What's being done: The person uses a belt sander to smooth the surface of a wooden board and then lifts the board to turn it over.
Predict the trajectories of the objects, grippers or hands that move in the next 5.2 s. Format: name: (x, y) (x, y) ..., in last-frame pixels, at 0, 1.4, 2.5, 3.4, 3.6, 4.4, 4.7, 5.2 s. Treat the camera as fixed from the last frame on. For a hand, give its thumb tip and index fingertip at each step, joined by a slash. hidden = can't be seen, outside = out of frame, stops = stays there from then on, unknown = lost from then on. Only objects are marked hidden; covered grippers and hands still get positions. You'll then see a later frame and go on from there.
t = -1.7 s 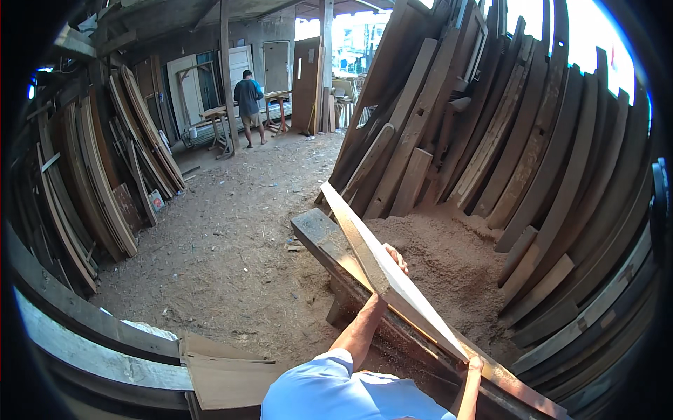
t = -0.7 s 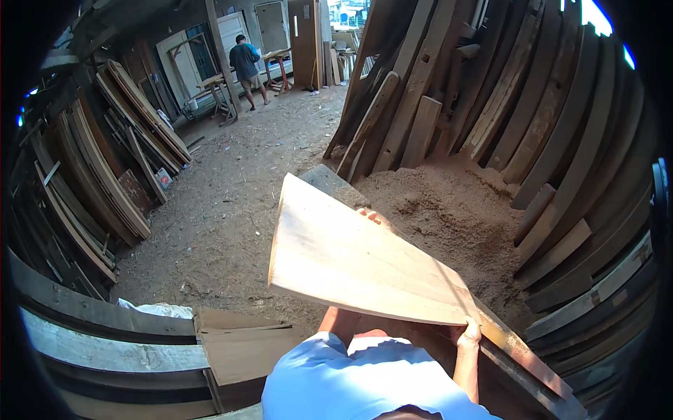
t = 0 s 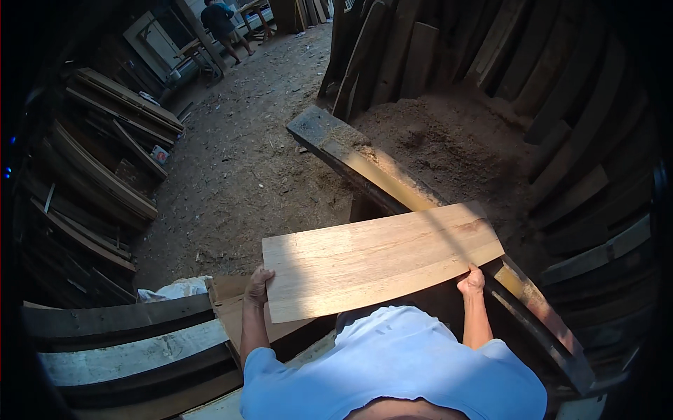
wide pale wooden board: (381, 260) (331, 282) (328, 286) (334, 290) (348, 280) (342, 286) (337, 287) (349, 273)
long yellow and red wooden beam: (505, 273) (505, 273) (487, 252) (494, 265) (494, 265) (492, 266) stops
left hand: (270, 272)/(277, 260) (235, 337)/(237, 332) (239, 338)/(241, 337) (241, 338)/(245, 341) (244, 334)/(248, 339) (253, 341)/(256, 347) (250, 336)/(250, 342) (254, 319)/(251, 329)
right hand: (468, 260)/(465, 254) (402, 271)/(400, 275) (463, 266)/(476, 242) (421, 256)/(424, 263) (416, 246)/(419, 251) (453, 258)/(464, 232) (457, 260)/(467, 238) (458, 262)/(468, 240)

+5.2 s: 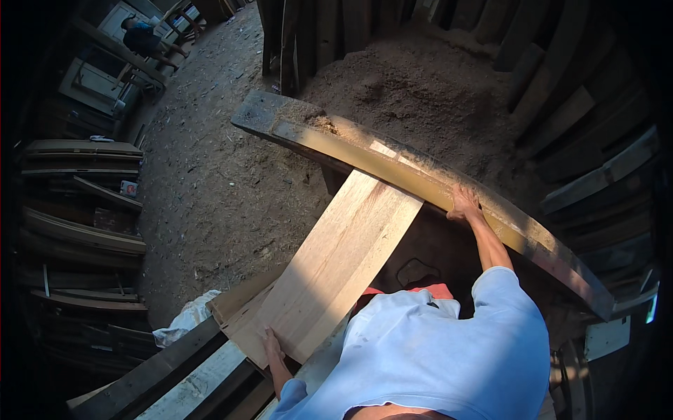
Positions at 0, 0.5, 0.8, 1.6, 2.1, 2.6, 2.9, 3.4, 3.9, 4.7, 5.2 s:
wide pale wooden board: (342, 252) (374, 203) (382, 199) (378, 173) (374, 175) (375, 178) (369, 174) (364, 166) (356, 156) stops
long yellow and red wooden beam: (484, 215) (483, 215) (489, 220) (477, 210) (477, 210) (477, 210) (477, 210) (477, 210) (477, 210) (468, 201) (415, 143)
left hand: (264, 328)/(266, 337) (294, 285)/(297, 284) (302, 288)/(315, 280) (303, 269)/(318, 264) (332, 261)/(348, 255) (359, 261)/(368, 257) (358, 264)/(365, 263) (350, 262)/(357, 270) (336, 242)/(345, 246) (336, 242)/(350, 237) (332, 251)/(346, 253)
right hand: (451, 217)/(457, 190) (449, 218)/(456, 190) (439, 218)/(450, 192) (386, 219)/(391, 226) (402, 236)/(403, 242) (435, 232)/(436, 237) (417, 217)/(425, 228) (398, 227)/(407, 228) (385, 212)/(391, 218) (440, 184)/(448, 172) (401, 164)/(409, 167)

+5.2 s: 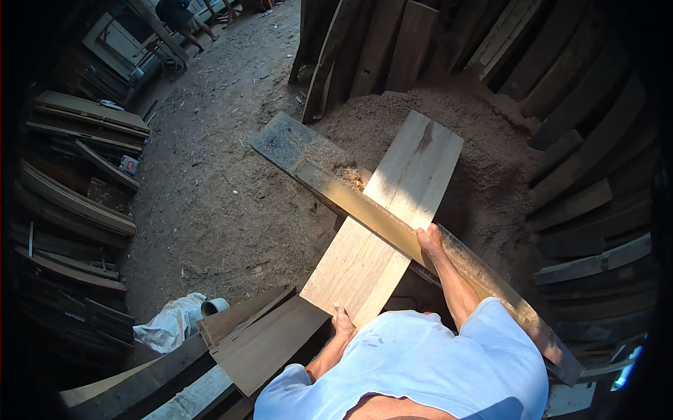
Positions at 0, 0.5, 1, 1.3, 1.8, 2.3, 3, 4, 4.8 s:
wide pale wooden board: (386, 218) (385, 204) (384, 201) (379, 202) (376, 201) (379, 203) (399, 199) stops
red and teal power planer/sander: hidden hidden hidden (454, 351) (454, 351) (454, 351) (454, 351) (454, 351) (441, 361)
long yellow and red wooden beam: (454, 270) (454, 270) (521, 301) (530, 315) (527, 294) (499, 287) (509, 297) (463, 288) (455, 281)
left hand: (334, 301)/(345, 302) (325, 278)/(334, 285) (318, 271)/(329, 272) (317, 261)/(328, 264) (313, 266)/(328, 269) (308, 276)/(293, 278) (389, 240)/(381, 216) (451, 292)/(480, 273) (462, 303)/(485, 277)
right hand: (420, 230)/(426, 233) (421, 207)/(429, 211) (446, 253)/(458, 246) (455, 268)/(468, 265) (458, 264)/(470, 260) (466, 270)/(477, 263) (456, 293)/(460, 288) (424, 359)/(430, 361) (433, 351)/(438, 353)

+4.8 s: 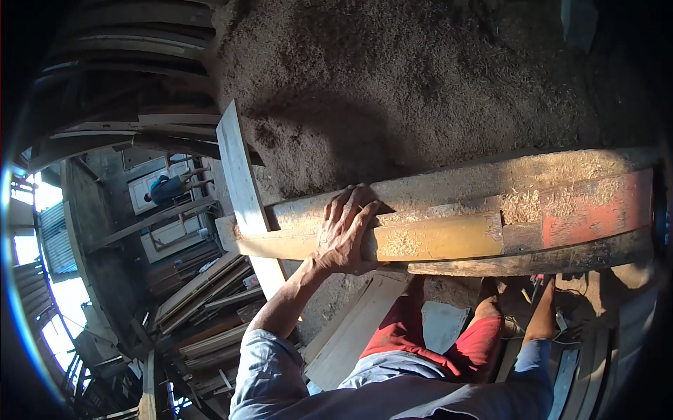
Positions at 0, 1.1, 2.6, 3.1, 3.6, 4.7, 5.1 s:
wide pale wooden board: (250, 215) (250, 215) (257, 243) stops
red and teal power planer/sander: (538, 280) (355, 305) (338, 324) (321, 331) (274, 346) (263, 320) (274, 327)
left hand: (383, 261)/(376, 200) (307, 303)/(297, 304) (293, 297)/(302, 277) (355, 328)/(359, 326) (320, 338)/(319, 335) (299, 314)/(300, 313) (315, 322)/(315, 320)
right hand: (533, 261)/(546, 257) (374, 307)/(378, 276) (362, 331)/(371, 312) (325, 342)/(326, 322) (291, 353)/(293, 342) (281, 325)/(282, 314) (294, 335)/(294, 324)

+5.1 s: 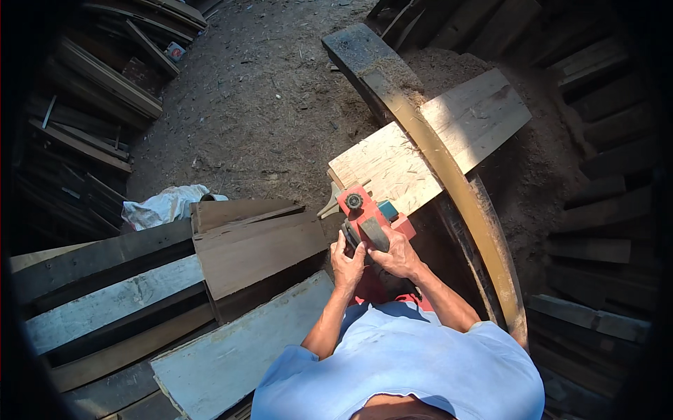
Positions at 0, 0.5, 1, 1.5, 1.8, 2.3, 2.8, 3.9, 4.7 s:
wide pale wooden board: (433, 147) (433, 147) (433, 147) (433, 147) (433, 147) (440, 144) (437, 137) (450, 126) (431, 124)
red and teal power planer/sander: (371, 224) (335, 166) (378, 234) (326, 152) (325, 197) (392, 276) (442, 315) hidden hidden
long yellow and red wooden beam: (475, 215) (475, 215) (475, 215) (475, 215) (475, 215) (475, 215) (475, 215) (475, 215) (510, 289)
left hand: (364, 244)/(341, 230) (325, 183)/(314, 176) (368, 255)/(348, 240) (310, 168)/(300, 162) (279, 158)/(264, 149) (337, 167)/(310, 160) (322, 159)/(320, 167) (327, 159)/(319, 155) (326, 162)/(328, 162)
right hand: (372, 250)/(373, 236) (327, 185)/(336, 177) (376, 263)/(378, 249) (318, 172)/(325, 166) (323, 229)/(327, 214) (387, 308)/(388, 288) (436, 318)/(442, 313) (427, 313)/(427, 315) (502, 278)/(501, 282)

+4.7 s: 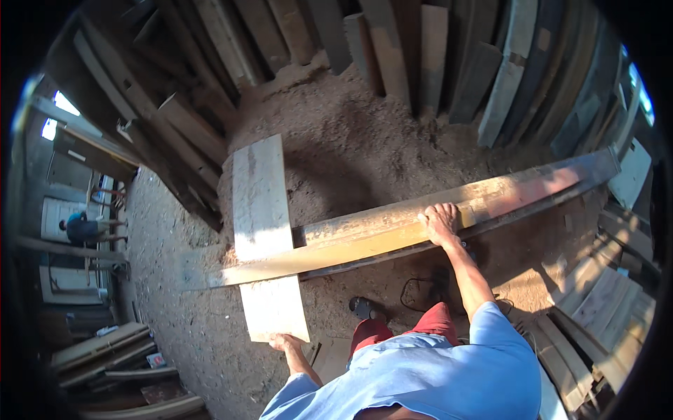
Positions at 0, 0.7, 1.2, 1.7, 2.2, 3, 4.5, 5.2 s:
wide pale wooden board: (265, 241) (282, 251) (277, 256) (278, 251) (280, 245) (286, 238) (264, 232) (264, 232)
long yellow and red wooden beam: (412, 233) (375, 248) (362, 248) (348, 255) (348, 255) (348, 255) (399, 230) (391, 237)
left hand: (270, 331)/(272, 328) (274, 332)/(281, 322) (274, 330)/(280, 322) (274, 339)/(277, 333) (285, 341)/(291, 336) (280, 323)/(288, 318) (349, 269)/(349, 232) (351, 265)/(348, 228)
right hand: (421, 216)/(428, 214) (397, 221)/(402, 207) (390, 211)/(400, 201) (306, 199)/(316, 197) (311, 191)/(315, 191) (329, 179)/(330, 183) (362, 228)/(373, 214) (362, 213)/(376, 203)

